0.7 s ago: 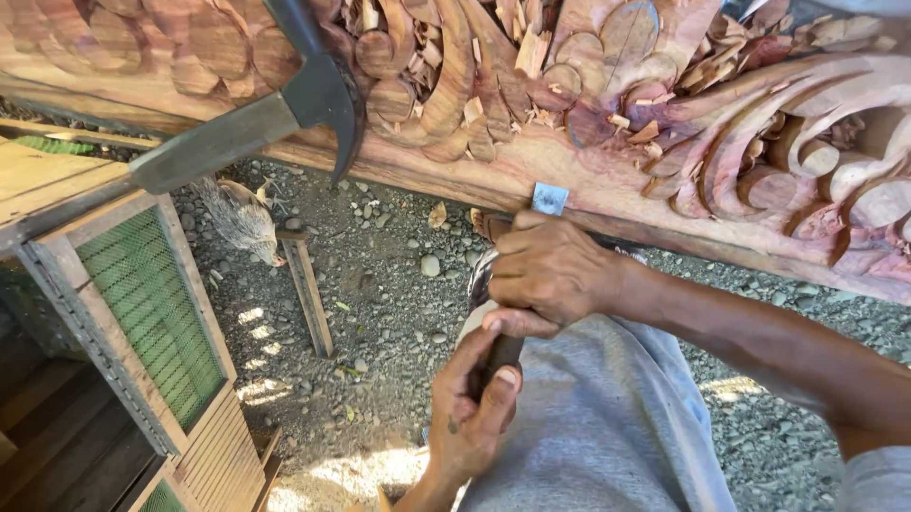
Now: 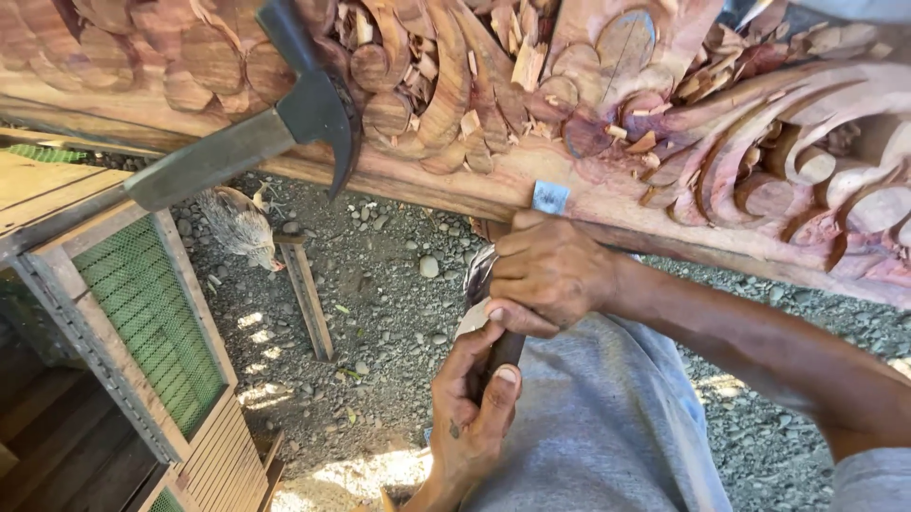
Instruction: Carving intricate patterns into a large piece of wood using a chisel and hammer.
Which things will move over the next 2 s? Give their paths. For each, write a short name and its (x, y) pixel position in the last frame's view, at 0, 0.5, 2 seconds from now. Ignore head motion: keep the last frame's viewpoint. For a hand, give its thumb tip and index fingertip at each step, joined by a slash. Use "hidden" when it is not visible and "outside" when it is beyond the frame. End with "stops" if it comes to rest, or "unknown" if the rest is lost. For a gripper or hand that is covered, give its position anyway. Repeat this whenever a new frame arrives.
wide flat chisel with dark handle: (518, 293) (526, 268) (523, 293)
left hand: (508, 368)/(505, 320) (507, 342)/(506, 302) (502, 366)/(501, 327)
right hand: (490, 308)/(527, 297) (491, 284)/(525, 282) (490, 310)/(523, 302)

